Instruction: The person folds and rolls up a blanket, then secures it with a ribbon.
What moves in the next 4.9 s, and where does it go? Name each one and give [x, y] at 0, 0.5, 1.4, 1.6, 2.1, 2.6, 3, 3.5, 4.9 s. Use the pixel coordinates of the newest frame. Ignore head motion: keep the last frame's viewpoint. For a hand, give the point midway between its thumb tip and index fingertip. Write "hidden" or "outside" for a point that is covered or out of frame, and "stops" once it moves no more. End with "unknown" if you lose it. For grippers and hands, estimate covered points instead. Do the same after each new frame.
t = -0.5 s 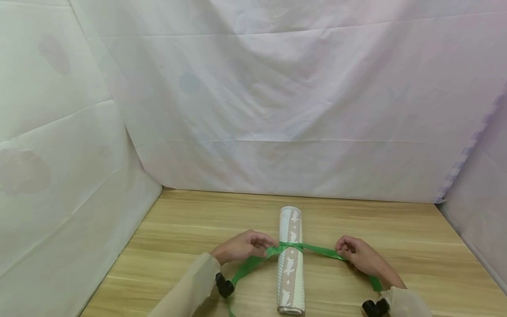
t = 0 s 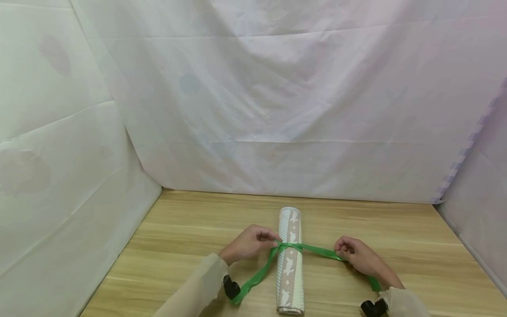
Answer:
right hand: [338, 254] [338, 254] [333, 242] [328, 237] [313, 223] [302, 212] [290, 209] [287, 215] [284, 240]

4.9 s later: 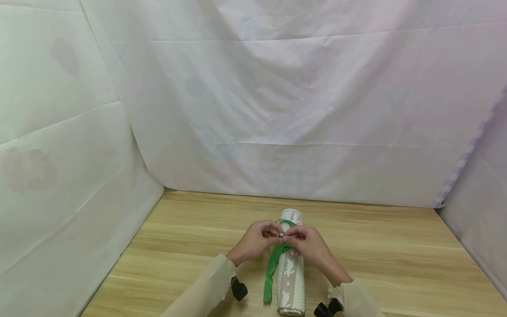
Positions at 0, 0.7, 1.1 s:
left hand: [285, 239] [276, 222] [277, 226]

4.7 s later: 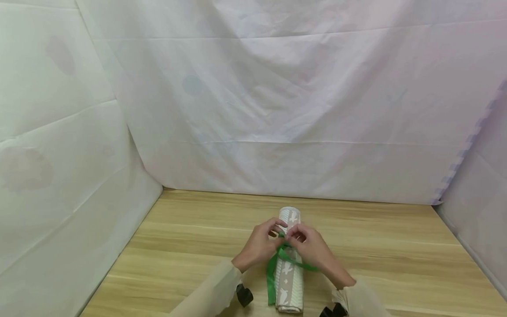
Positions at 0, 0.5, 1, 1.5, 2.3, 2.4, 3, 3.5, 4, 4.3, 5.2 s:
left hand: [288, 235] [286, 237] [284, 244] [289, 251] [288, 249] [288, 248] [287, 245] [284, 243] [284, 243] [284, 243] [280, 237]
right hand: [287, 242] [285, 258] [294, 256] [295, 255] [292, 242] [290, 242] [289, 242] [287, 241] [292, 243] stops

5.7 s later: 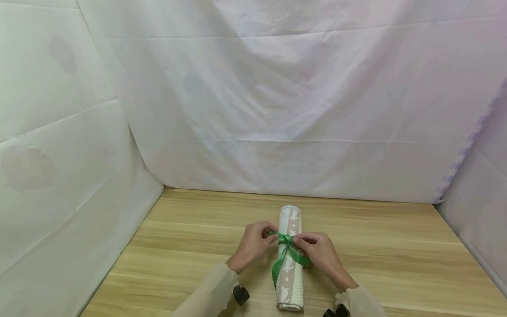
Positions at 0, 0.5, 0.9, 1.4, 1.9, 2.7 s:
left hand: [279, 237] [277, 239] [275, 239] [270, 240] [267, 244] [266, 246]
right hand: [295, 242] [300, 242] [302, 241] [310, 243] [312, 249] [311, 250]

